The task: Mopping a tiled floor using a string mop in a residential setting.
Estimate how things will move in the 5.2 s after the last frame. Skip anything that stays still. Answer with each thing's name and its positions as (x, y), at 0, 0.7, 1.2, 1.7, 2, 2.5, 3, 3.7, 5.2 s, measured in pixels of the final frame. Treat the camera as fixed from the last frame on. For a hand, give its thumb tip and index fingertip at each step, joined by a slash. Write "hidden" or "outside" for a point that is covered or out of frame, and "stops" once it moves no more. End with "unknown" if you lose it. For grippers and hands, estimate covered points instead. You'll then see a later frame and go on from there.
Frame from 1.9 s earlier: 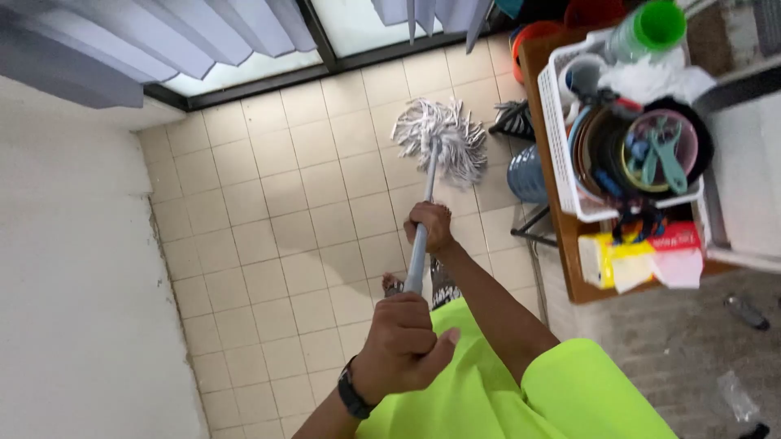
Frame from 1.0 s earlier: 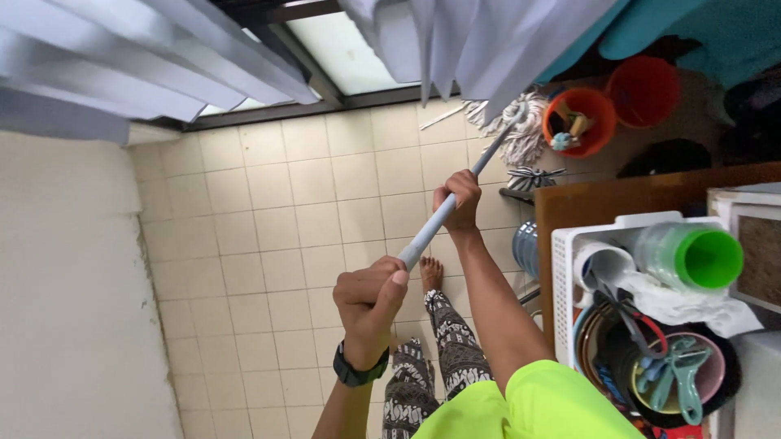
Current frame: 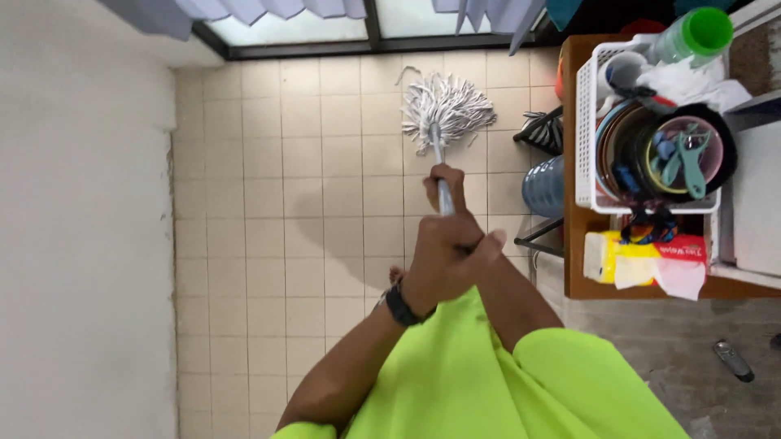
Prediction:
string mop with grey handle: (438, 146) (437, 163) (417, 93) (390, 66) (377, 144) (372, 324) (449, 199) (487, 118) (548, 98)
left hand: (498, 238)/(461, 268) (355, 174)/(399, 222) (291, 96)/(338, 119) (278, 128)/(321, 142) (277, 249)/(322, 263) outside (464, 329)/(476, 364) (486, 231)/(506, 264) (570, 195)/(555, 231)
right hand: (422, 178)/(432, 185) (409, 184)/(425, 190) (396, 126)/(408, 131) (381, 116)/(390, 118) (367, 185)/(375, 187) (365, 337)/(375, 341) (433, 242)/(439, 246) (455, 163)/(461, 172) (522, 143)/(516, 158)

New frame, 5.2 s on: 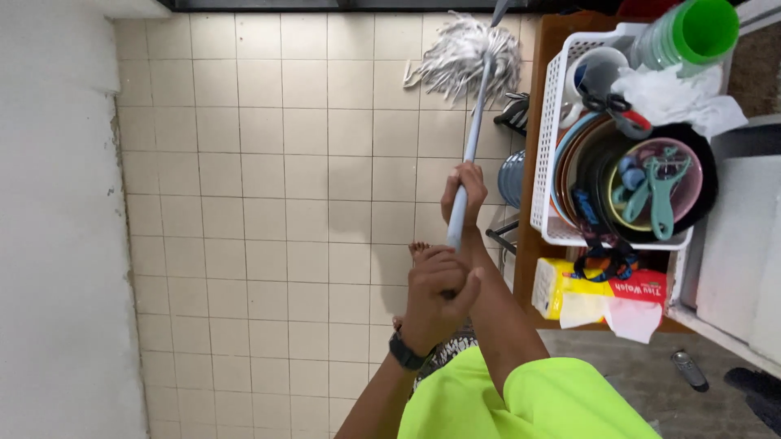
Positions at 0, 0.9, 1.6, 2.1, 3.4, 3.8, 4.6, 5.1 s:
string mop with grey handle: (475, 124) (437, 393) (406, 285) (387, 135) (235, 208) (250, 153) (144, 308) (236, 143)
left hand: (477, 262)/(456, 303) outside outside (416, 296)/(409, 320) (293, 381)/(281, 404) (296, 289)/(294, 312) outside (291, 284)/(293, 296)
right hand: (454, 168)/(449, 184) (418, 362)/(427, 381) (401, 325)/(409, 339) (377, 197)/(384, 207) (273, 253)/(276, 244) (268, 216)/(272, 199) (205, 294)/(222, 310) (261, 212)/(260, 191)

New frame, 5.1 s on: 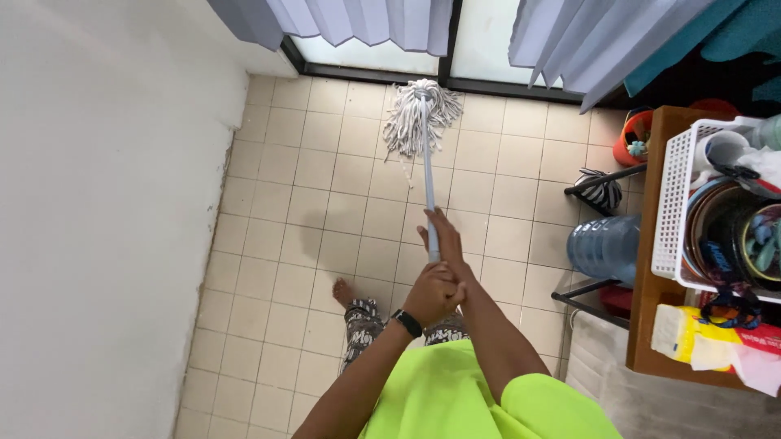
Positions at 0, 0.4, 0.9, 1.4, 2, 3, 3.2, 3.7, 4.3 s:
string mop with grey handle: (428, 168) (351, 188) (193, 239) (283, 148) (151, 152) (191, 101) (116, 112) outside (5, 96)
left hand: (465, 285)/(458, 298) (410, 303)/(393, 333) (190, 379)/(165, 400) (291, 260)/(281, 280) (143, 237)/(127, 272) (226, 206)/(219, 220) (119, 200)/(110, 227) outside outside
right hand: (420, 228)/(423, 210) (358, 227)/(362, 231) (240, 260)/(249, 286) (288, 211)/(294, 195) (206, 186)/(214, 212) (214, 146)/(219, 161) (166, 154)/(167, 168) (92, 215)/(95, 207) (75, 140)/(91, 158)

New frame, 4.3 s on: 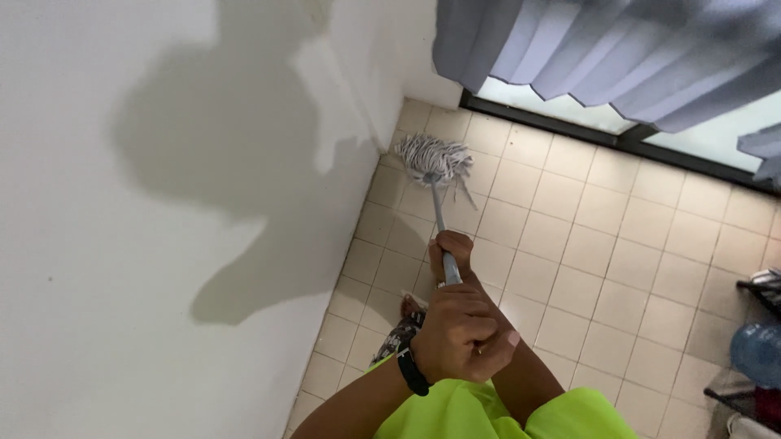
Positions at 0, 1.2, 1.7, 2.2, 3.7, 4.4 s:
string mop with grey handle: (437, 205) (450, 181) (421, 166) (349, 317) (466, 274) outside
left hand: (515, 333)/(474, 349) (599, 210)/(555, 247) (493, 259)/(466, 281) outside (528, 397)/(518, 437) outside
right hand: (434, 236)/(448, 258) (453, 185)/(456, 205) (422, 197)/(418, 193) (368, 303)/(370, 315) (454, 297)/(463, 317) outside

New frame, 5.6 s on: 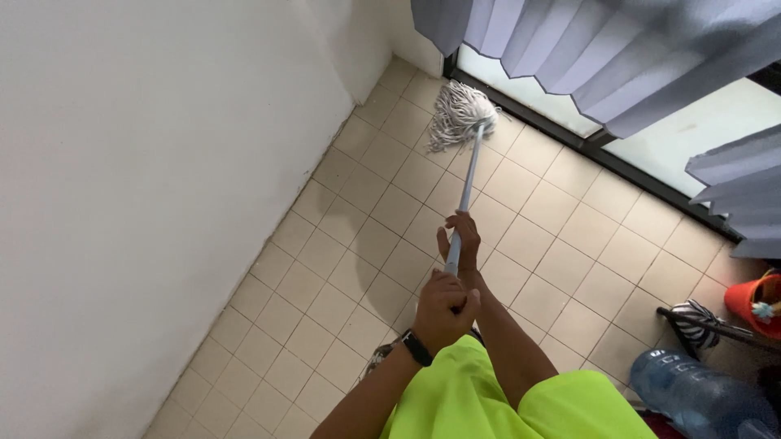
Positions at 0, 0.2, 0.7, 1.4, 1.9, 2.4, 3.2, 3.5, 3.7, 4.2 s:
string mop with grey handle: (470, 174) (446, 208) (396, 333) (455, 244) (415, 370) (548, 312) (648, 415) (682, 406) (665, 339) (711, 430)
left hand: (476, 290)/(457, 318) (494, 335)/(466, 368) outside (404, 354)/(382, 366) outside outside outside outside outside outside
right hand: (441, 226)/(446, 224) (427, 246)/(440, 266) (394, 328)/(402, 329) (408, 268)/(413, 277) (404, 340)/(395, 369) (505, 323)/(513, 320) (541, 355)/(541, 374) (597, 376)/(589, 404) (595, 337)/(595, 341) (624, 407)/(606, 414)

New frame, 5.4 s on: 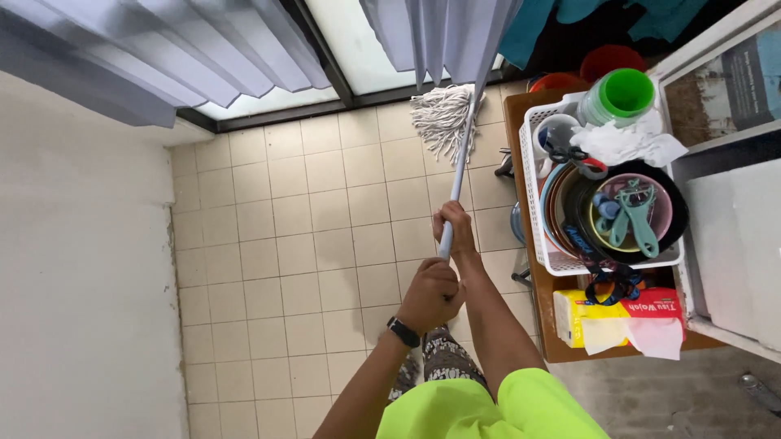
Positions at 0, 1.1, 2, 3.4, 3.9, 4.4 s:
string mop with grey handle: (461, 163) (491, 287) (489, 182) outside outside outside
left hand: (464, 284)/(453, 302) (500, 401)/(505, 420) (455, 270)/(461, 306) outside outside outside
right hand: (439, 209)/(444, 224) (462, 311)/(469, 312) (455, 215)/(457, 231) outside outside outside

